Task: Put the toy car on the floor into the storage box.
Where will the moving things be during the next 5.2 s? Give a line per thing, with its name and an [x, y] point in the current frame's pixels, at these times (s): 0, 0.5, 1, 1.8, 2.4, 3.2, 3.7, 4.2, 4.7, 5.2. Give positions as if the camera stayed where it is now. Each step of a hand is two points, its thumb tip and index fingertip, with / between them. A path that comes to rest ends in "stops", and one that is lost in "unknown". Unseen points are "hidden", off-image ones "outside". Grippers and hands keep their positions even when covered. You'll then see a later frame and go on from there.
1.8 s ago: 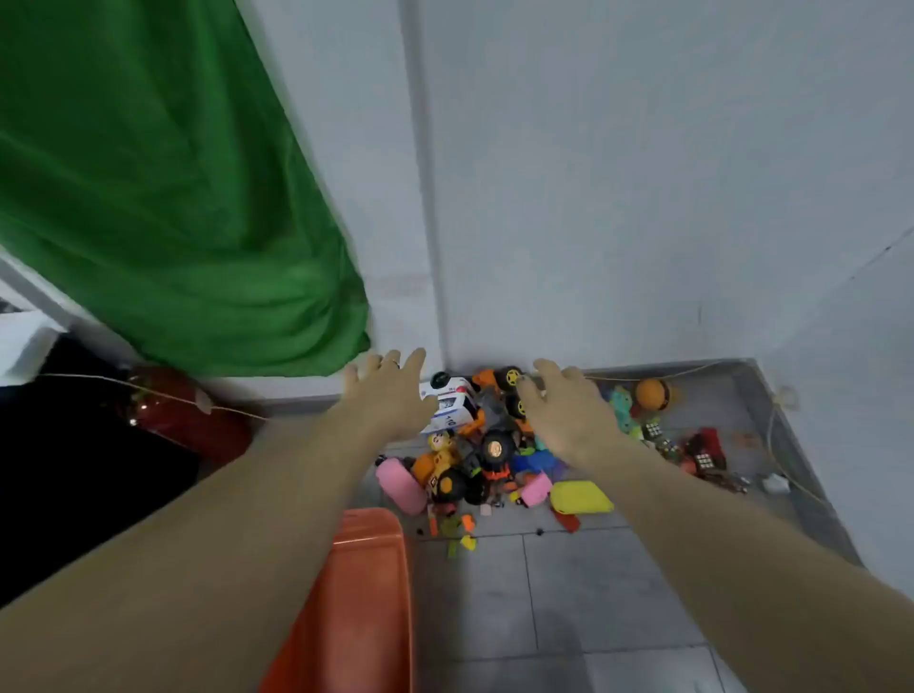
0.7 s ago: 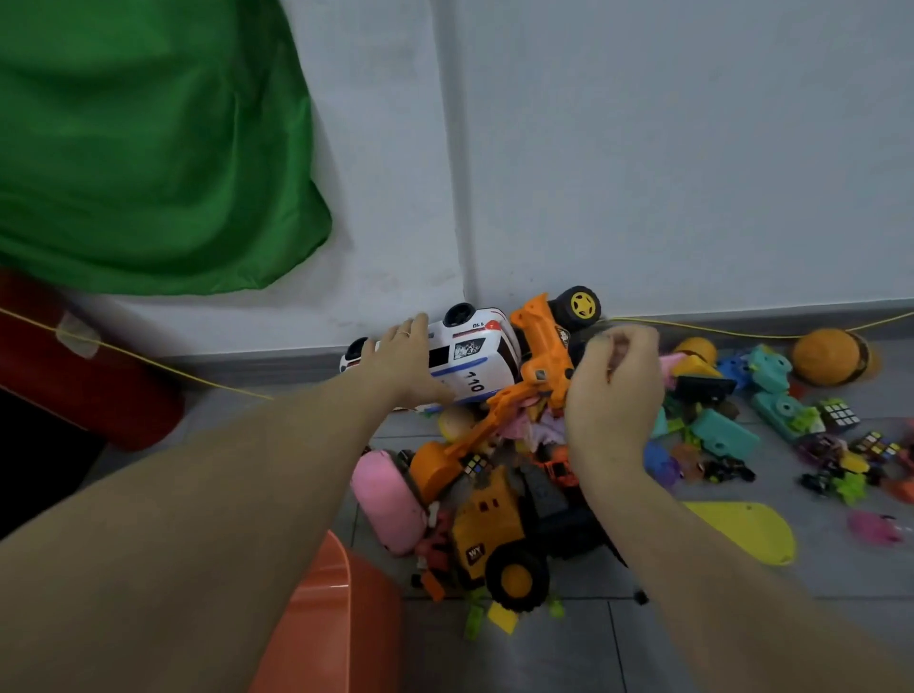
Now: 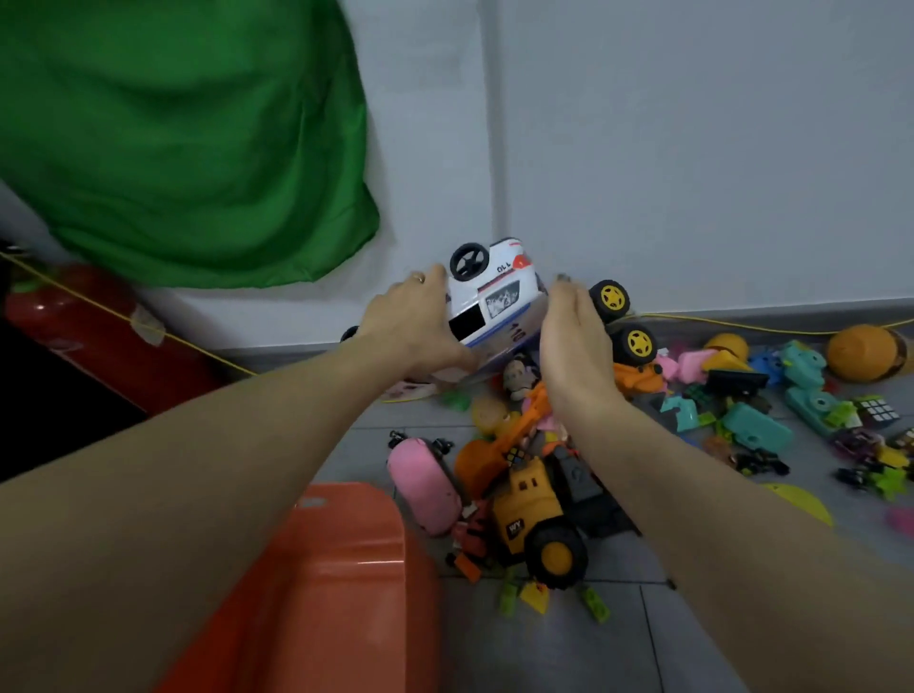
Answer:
white toy police car: [454, 321] [128, 466] outside outside outside stops
yellow and gray toy truck: [560, 514] [560, 514] [560, 514] [560, 514] [560, 514] [606, 524] [596, 510] [572, 498] [429, 387] outside
left hand: [481, 364]/[442, 300] [295, 332]/[237, 364] [208, 685]/[59, 625] [170, 651]/[150, 584] [90, 619]/[67, 596] [565, 531]/[521, 482] [583, 516]/[499, 460] [521, 462]/[504, 472] [406, 318]/[394, 275] [145, 675]/[184, 589]
right hand: [566, 277]/[534, 297] [331, 201]/[299, 255] [211, 467]/[216, 498] [260, 613]/[229, 688] [241, 629]/[268, 644] [648, 419]/[644, 429] [654, 379]/[648, 409] [657, 356]/[618, 397] [588, 248]/[509, 343] [333, 351]/[331, 399]

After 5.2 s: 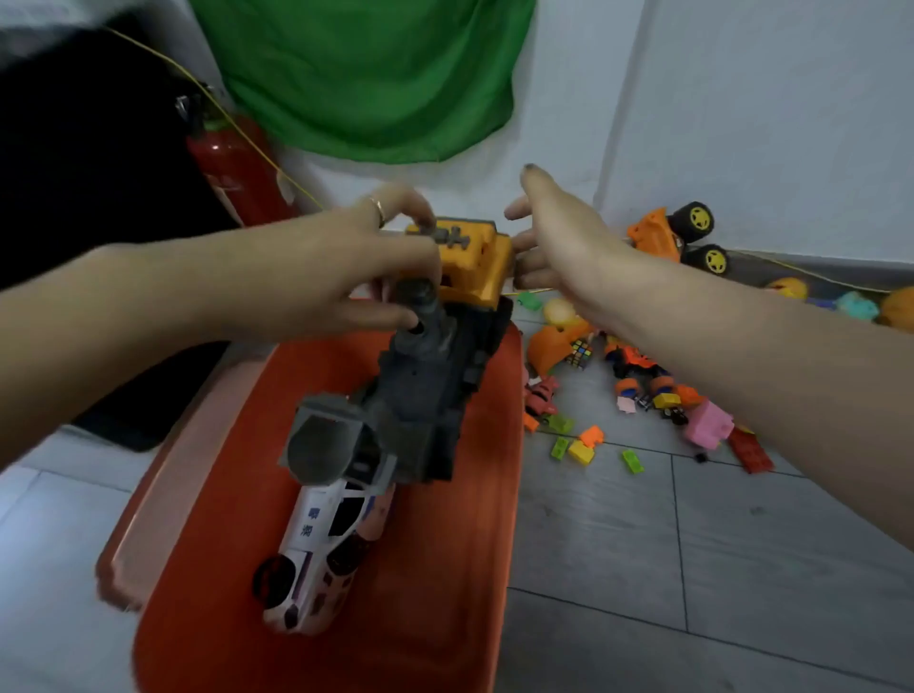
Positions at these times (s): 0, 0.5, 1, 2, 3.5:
yellow and gray toy truck: [421, 357] [431, 507] [450, 559] hidden hidden
orange toy excavator: [657, 250] [657, 250] [657, 250] [659, 257] [665, 296]
left hand: [420, 323]/[430, 292] [422, 473]/[439, 442] [451, 528]/[472, 485] [643, 333]/[612, 300] [629, 336]/[597, 310]
right hand: [524, 172]/[500, 221] [409, 305]/[423, 357] [419, 307]/[430, 343] [678, 270]/[663, 274] [732, 254]/[770, 242]

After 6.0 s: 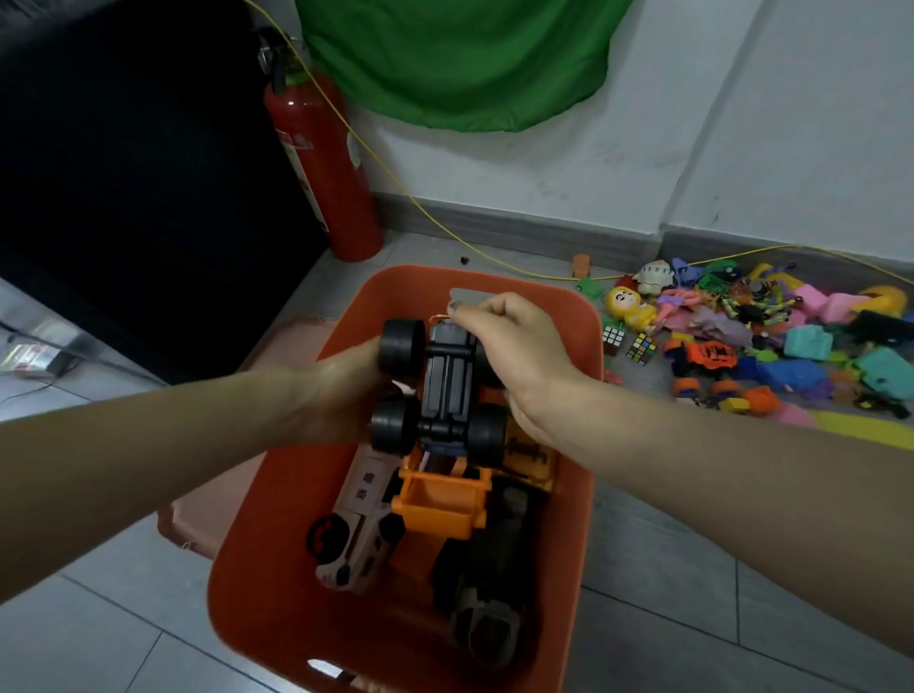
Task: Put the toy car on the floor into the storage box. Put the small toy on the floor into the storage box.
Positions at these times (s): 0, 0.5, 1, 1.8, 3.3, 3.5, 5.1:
orange toy excavator: [443, 436] [440, 425] [451, 419] [455, 406] stops
small toy car with orange wheels: [707, 367] [707, 367] [707, 367] [707, 367] [721, 386] [722, 395] [716, 317]
yellow oval case: [864, 430] [864, 430] [864, 430] hidden [833, 417] [843, 423] [767, 396]
right hand: [447, 304]/[467, 324] [485, 306]/[479, 325] [482, 317]/[498, 303] [527, 323]/[498, 318] [812, 408]/[843, 386] [823, 424]/[860, 404] [753, 406]/[775, 413]

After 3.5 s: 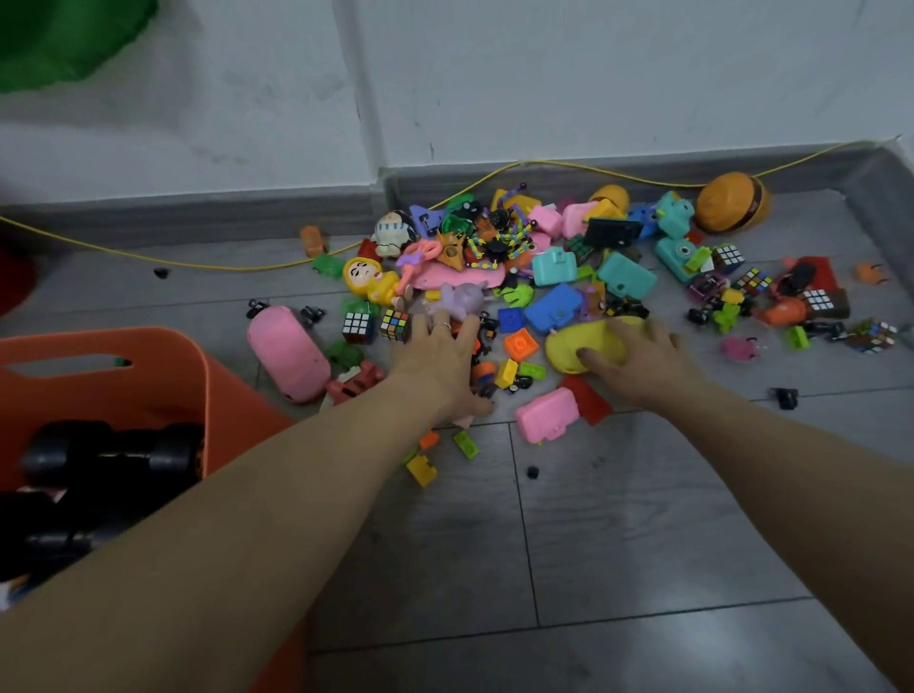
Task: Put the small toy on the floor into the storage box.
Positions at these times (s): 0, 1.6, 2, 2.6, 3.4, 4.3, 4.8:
small toy car with orange wheels: [478, 357] [301, 336] [134, 580] outside hidden hidden hidden
yellow oval case: [593, 346] [496, 358] [125, 334] [163, 635] stops
flat red brick: [586, 399] [586, 399] [586, 399] [586, 399] [541, 413] [527, 431] [546, 388]
handful of small colorful blocks: [421, 460] [421, 460] [421, 460] [421, 460] [418, 449] [443, 448] [459, 424]
left hand: [487, 406]/[469, 318] [383, 294]/[307, 297] unknown
right hand: [576, 353]/[608, 317] [478, 381]/[506, 378] [5, 398]/[63, 389] [83, 414]/[98, 413] [511, 467]/[522, 398] [518, 454]/[524, 415] [540, 377]/[537, 397]

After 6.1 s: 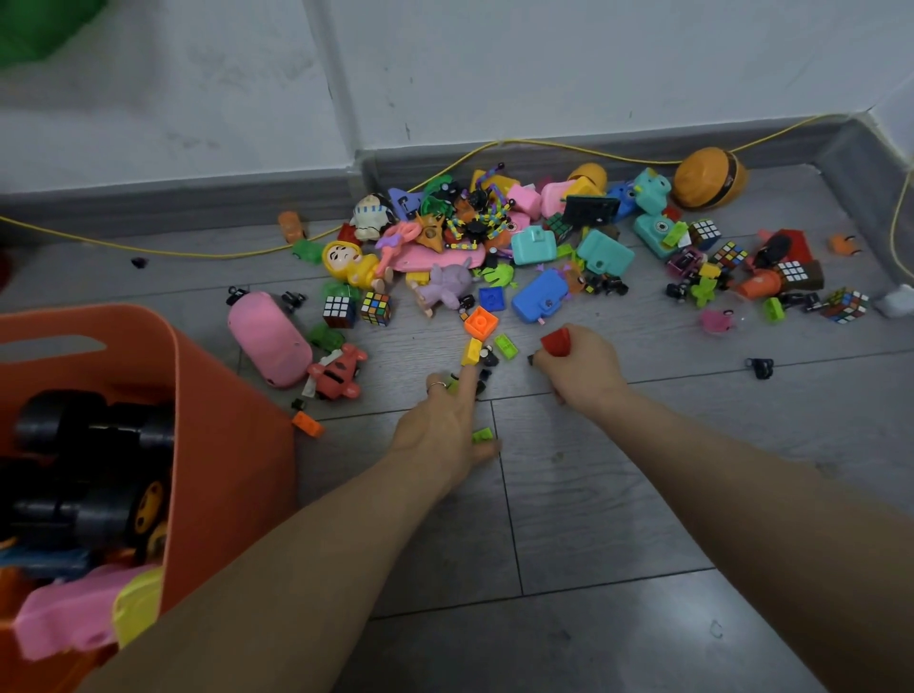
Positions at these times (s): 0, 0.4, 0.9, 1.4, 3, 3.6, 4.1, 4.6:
flat red brick: [556, 343] [523, 349] [527, 356] [518, 357] [521, 337] [123, 134] outside outside
handful of small colorful blocks: [450, 386] hidden hidden hidden hidden outside outside hidden
long lime green brick: [483, 434] [476, 400] [450, 390] [450, 390] [434, 379] [8, 241] hidden hidden
small lime green brick: [506, 346] [506, 346] [503, 360] hidden [498, 378] outside hidden hidden
left hand: [498, 437]/[472, 370] [477, 404]/[473, 360] [448, 397]/[444, 362] [429, 397]/[435, 361] [425, 401]/[413, 379] [33, 323]/[49, 331] outside [388, 363]/[386, 325]
right hand: [537, 352]/[547, 355] [503, 359]/[514, 357] [510, 366]/[526, 353] [500, 366]/[513, 357] [490, 352]/[502, 356] outside outside [506, 383]/[527, 346]

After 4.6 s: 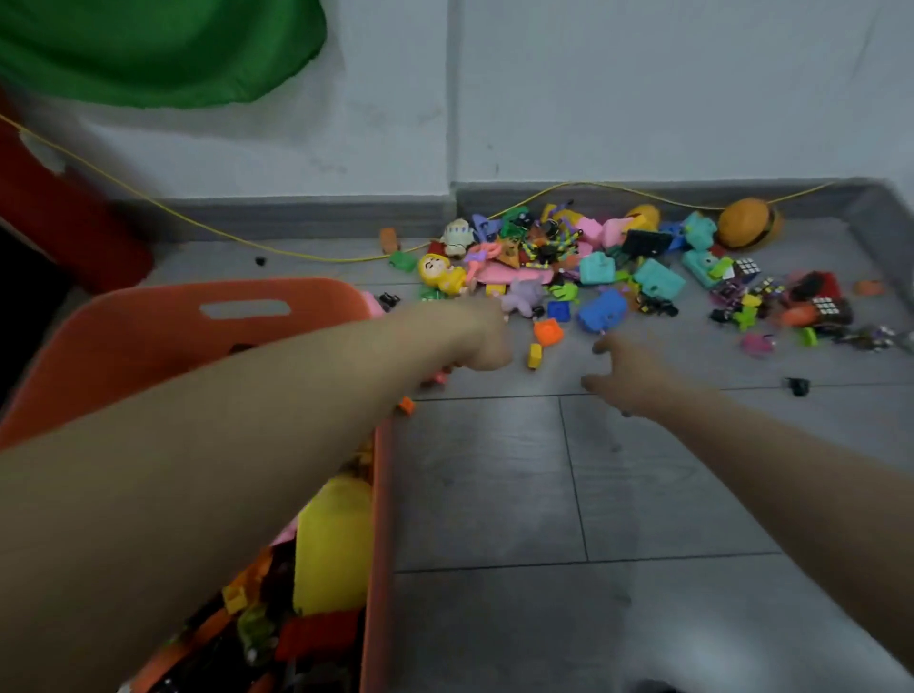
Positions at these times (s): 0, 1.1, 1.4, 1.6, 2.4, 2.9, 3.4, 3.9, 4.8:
coral pink toy airplane: hidden [479, 368] [480, 372] [481, 374] [483, 384] [535, 381] [537, 376] [519, 258] hidden
small yellow brick: [534, 356] [531, 357] [521, 359] [520, 357] [567, 353] [567, 330] [568, 303] [568, 271] hidden
orange square block: [548, 332] [548, 332] [548, 332] [548, 332] [548, 332] [548, 331] [549, 335] [550, 256] [321, 365]
left hand: [502, 344]/[494, 317] [490, 374]/[471, 358] [454, 416]/[439, 401] [441, 440]/[433, 402] [472, 373]/[476, 361] [531, 375]/[532, 366] [527, 367]/[532, 354] [527, 292]/[510, 289] [299, 280]/[294, 282]
right hand: [581, 376]/[596, 349] [533, 343]/[546, 349] [520, 365]/[531, 353] [510, 369]/[523, 346] [556, 344]/[561, 341] [558, 327]/[563, 334] [538, 332]/[560, 327] [554, 241]/[552, 261] [410, 238]/[398, 258]

